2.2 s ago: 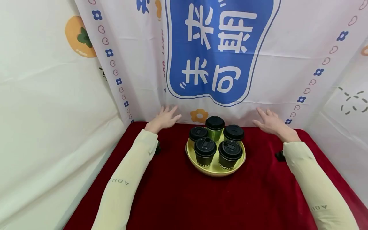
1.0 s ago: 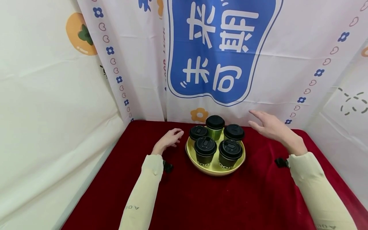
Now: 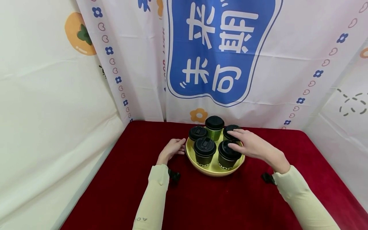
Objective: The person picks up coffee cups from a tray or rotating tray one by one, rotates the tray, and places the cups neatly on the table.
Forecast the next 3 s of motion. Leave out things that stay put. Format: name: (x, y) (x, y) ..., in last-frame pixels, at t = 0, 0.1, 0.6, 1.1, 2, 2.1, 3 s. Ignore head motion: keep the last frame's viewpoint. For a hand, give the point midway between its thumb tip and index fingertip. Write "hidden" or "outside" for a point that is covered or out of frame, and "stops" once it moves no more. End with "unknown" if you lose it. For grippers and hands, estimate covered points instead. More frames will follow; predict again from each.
black coffee cup with white lettering: (228, 155) (228, 155) (228, 154) (228, 154) (227, 155) (228, 154) (249, 148)
right hand: (223, 139) (223, 140) (219, 146) (218, 146) (219, 144) (220, 144) (245, 136)

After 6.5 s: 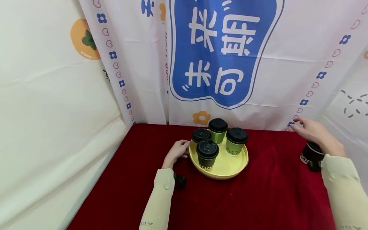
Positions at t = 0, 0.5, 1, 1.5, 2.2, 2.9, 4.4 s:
left hand: (185, 142) (183, 141) (184, 144) (185, 146) (185, 146) (184, 141) (190, 164)
right hand: (286, 123) (276, 124) (262, 128) (255, 132) (244, 142) (239, 147) (239, 148)

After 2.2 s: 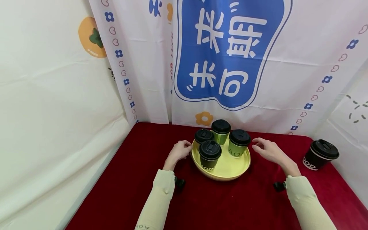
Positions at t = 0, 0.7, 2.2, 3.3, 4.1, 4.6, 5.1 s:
left hand: (188, 146) (187, 142) (192, 164) (189, 157) (189, 162) (196, 168) (199, 171)
right hand: (247, 144) (242, 149) stops

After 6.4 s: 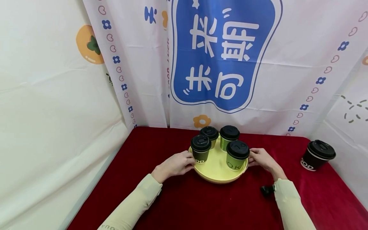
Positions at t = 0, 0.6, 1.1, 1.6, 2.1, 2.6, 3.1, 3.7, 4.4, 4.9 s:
left hand: (190, 167) (199, 172) (200, 176) (197, 174) (192, 169) (191, 166) (191, 161) (188, 150) (184, 144) (184, 145)
right hand: (240, 152) (240, 152) (240, 152) (240, 152) (239, 152) (240, 152) (240, 152) (239, 152) (240, 151) (245, 146)

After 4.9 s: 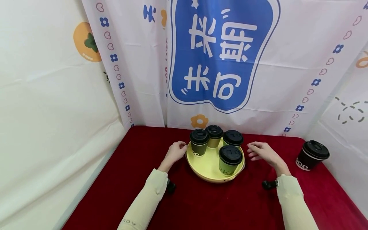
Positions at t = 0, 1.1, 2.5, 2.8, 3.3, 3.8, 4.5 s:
green coffee cup with black lid: (229, 160) (229, 160) (228, 161) (228, 161) (227, 160) (237, 153) (263, 152)
right hand: (242, 146) (238, 131) (217, 152) (217, 153) (219, 150) (231, 142) (259, 139)

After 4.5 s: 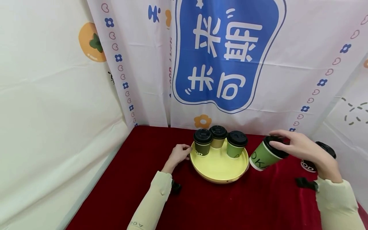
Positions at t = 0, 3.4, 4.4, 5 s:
green coffee cup with black lid: (269, 153) hidden (344, 181) (344, 181)

